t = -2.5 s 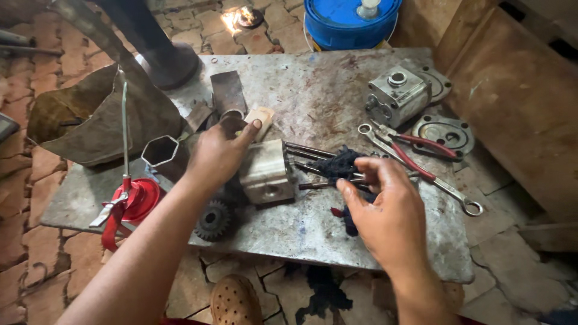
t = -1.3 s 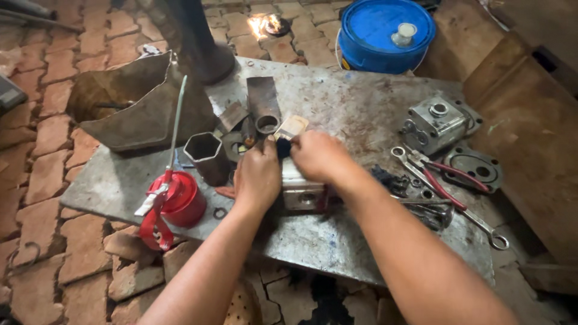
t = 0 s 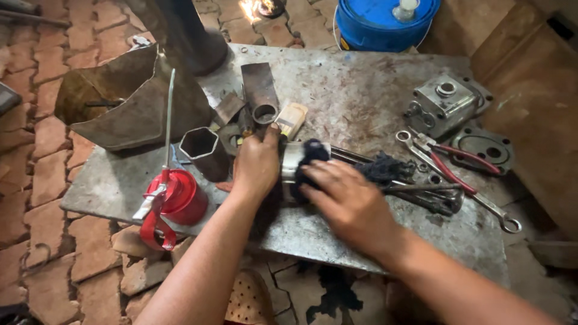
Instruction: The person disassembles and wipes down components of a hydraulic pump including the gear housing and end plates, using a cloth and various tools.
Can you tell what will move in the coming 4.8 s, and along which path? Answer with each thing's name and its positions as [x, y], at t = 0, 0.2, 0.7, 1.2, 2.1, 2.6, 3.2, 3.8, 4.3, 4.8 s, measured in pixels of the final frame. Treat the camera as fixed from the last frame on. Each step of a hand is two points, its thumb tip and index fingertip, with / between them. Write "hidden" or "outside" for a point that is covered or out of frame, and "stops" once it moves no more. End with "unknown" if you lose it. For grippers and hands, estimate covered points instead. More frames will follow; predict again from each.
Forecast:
silver pump housing with black flange: [294, 172] [301, 171] [306, 166] [304, 170] [301, 170] [301, 184] [301, 185] [303, 187] [305, 193] [306, 194]
dark cloth with red strip: [310, 167] [314, 164] [289, 195] [326, 158] [323, 194] [296, 150] [324, 154] [313, 141] [336, 175] [332, 183]
left hand: [273, 125]/[271, 141] [271, 122]/[268, 145] [274, 121]/[268, 141] [274, 120]/[270, 136] [285, 138]/[277, 129] [278, 156]/[274, 137] [278, 157]/[277, 137] [283, 160]/[281, 143] [308, 147]/[304, 143] [304, 148]/[302, 144]
right hand: [322, 195]/[308, 184] [329, 182]/[323, 172] [296, 230]/[287, 215] [334, 195]/[320, 179] [329, 203]/[322, 191] [304, 153]/[300, 149] [326, 153]/[320, 146] [323, 160]/[309, 151] [346, 186]/[338, 173] [339, 192]/[334, 184]

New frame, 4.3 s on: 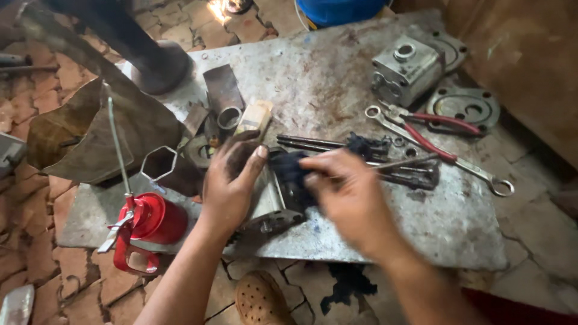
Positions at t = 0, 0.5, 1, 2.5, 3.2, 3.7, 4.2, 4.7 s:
silver pump housing with black flange: [269, 199] [272, 199] [273, 195] [271, 197] [267, 195] [283, 170] [278, 164] [274, 161]
dark cloth with red strip: [294, 176] [292, 184] [345, 176] [315, 201] [305, 211] [323, 147] [307, 143] [264, 165]
left hand: [262, 152]/[262, 147] [259, 153]/[260, 148] [254, 145]/[255, 145] [252, 145]/[256, 135] [251, 140]/[256, 135] [255, 136]/[243, 124] [246, 130]/[239, 127] [252, 117]/[251, 123]
right hand: [311, 184]/[301, 172] [306, 191]/[302, 183] [353, 171]/[339, 168] [331, 216]/[328, 200] [307, 224]/[310, 199] [317, 160]/[315, 145] [311, 162]/[313, 147] [283, 184]/[281, 163]

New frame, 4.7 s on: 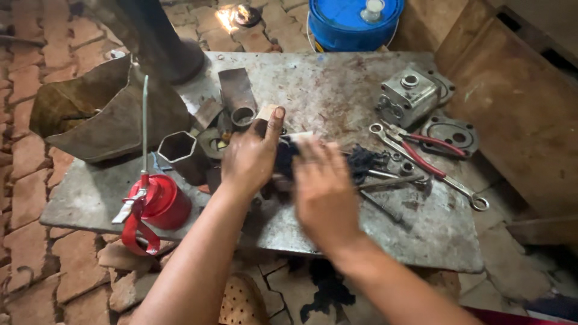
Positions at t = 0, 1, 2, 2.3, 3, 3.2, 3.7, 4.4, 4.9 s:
dark cloth with red strip: [285, 158] [359, 134] [369, 137] [388, 120] [342, 200] [330, 214] [305, 244] [281, 238] [397, 118]
left hand: [275, 115]/[266, 122] [340, 78]/[357, 55] [262, 65]/[387, 55] [336, 131]/[371, 132] [343, 187]/[350, 150] [345, 187]/[356, 165] [321, 172]/[347, 167] [242, 135]/[336, 132] [313, 161]/[285, 113]
right hand: [301, 176]/[299, 158] [347, 220]/[334, 165] [333, 148]/[334, 131] [368, 119]/[373, 110] [365, 208]/[367, 199] [370, 201]/[370, 190] [314, 244]/[308, 227] [297, 265]/[278, 252] [396, 135]/[394, 108]

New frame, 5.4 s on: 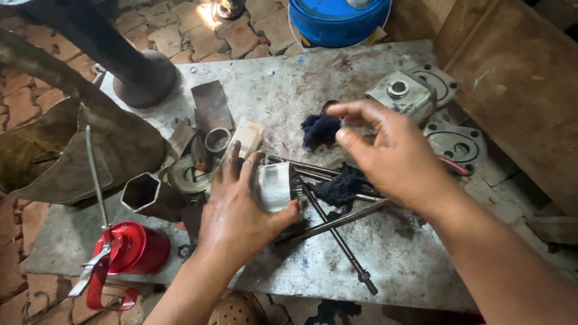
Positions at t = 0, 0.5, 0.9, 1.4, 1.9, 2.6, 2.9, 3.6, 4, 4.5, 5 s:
silver pump housing with black flange: [273, 187] [271, 201] [274, 200] [273, 199] [270, 201] [275, 202] [276, 203] [273, 202] [272, 204] [272, 203] [268, 206]
dark cloth wad: [340, 188] [340, 188] [340, 188] [340, 188] [322, 148] stops
small metal coupling sleeve: hidden hidden hidden hidden hidden hidden [388, 163] [382, 160] [382, 163] [382, 161] [316, 205]
long steel rod: [336, 221] [336, 221] [339, 214] [297, 128] stops
long dark bolt with nut: [340, 239] [340, 239] [340, 239] [333, 227] [313, 162] [318, 156] stops
bunch of long steel bolts: [334, 179] [334, 179] [334, 179] [334, 179] [309, 144] [328, 154] stops
left hand: [295, 211]/[254, 144] [282, 238]/[266, 156] [281, 234]/[268, 161] [281, 231]/[263, 159] [279, 231]/[261, 163] [282, 228]/[262, 166] [282, 230]/[262, 167] [284, 219]/[266, 162] [280, 194]/[262, 164] stops
right hand: [340, 140]/[331, 115] [336, 181]/[336, 167] [373, 206]/[374, 199] [336, 231]/[339, 204] [332, 148]/[336, 137] [359, 181]/[367, 171] [461, 119]/[473, 106] [388, 170]/[394, 146] [384, 166]/[379, 144] [380, 170]/[391, 154] [313, 211]/[312, 203]

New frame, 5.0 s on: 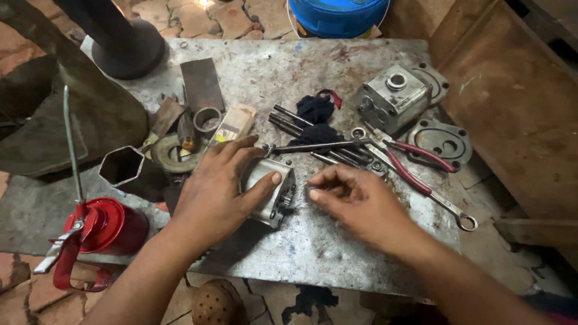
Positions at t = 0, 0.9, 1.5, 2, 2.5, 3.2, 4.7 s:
dark cloth with red strip: [315, 108] [315, 108] [315, 108] [312, 98] [358, 60] [322, 185] [303, 260]
small metal coupling sleeve: [316, 191] [295, 199] [293, 198] stops
right hand: [311, 198]/[309, 191] [297, 218]/[299, 198] [290, 208]/[296, 189] [304, 111]/[324, 80] [373, 43]/[380, 32] [310, 173]/[315, 171] [427, 133]/[437, 123]

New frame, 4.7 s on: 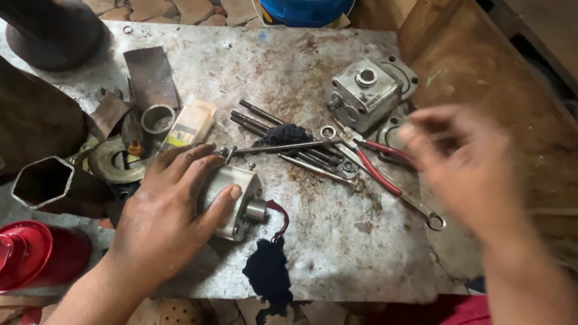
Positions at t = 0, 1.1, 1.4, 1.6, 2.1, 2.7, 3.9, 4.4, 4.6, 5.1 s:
dark cloth with red strip: [269, 273] [269, 273] [269, 273] [269, 273] [269, 273] [269, 273] [269, 273] [272, 276] [331, 241] [334, 216]
metal end plate with oval seal: [397, 135] [442, 133] [443, 136] [417, 150] [344, 198] [347, 206] [253, 244] [230, 235] [224, 272] [312, 266]
left hand: [235, 193]/[216, 158] [235, 192]/[213, 158] [236, 193]/[216, 157] [235, 192]/[213, 156] [279, 236]/[225, 136] [292, 279]/[261, 138] [204, 247]/[252, 188] [178, 229]/[228, 188] [175, 281]/[216, 212] [269, 252]/[298, 209]
right hand: [403, 137]/[412, 126] [446, 126]/[463, 105] [466, 127]/[474, 110] [439, 139]/[438, 122] [376, 175]/[362, 155] [365, 182]/[352, 158] [288, 266]/[291, 232] [291, 292]/[282, 264] [350, 262]/[334, 231] [334, 232]/[336, 197]

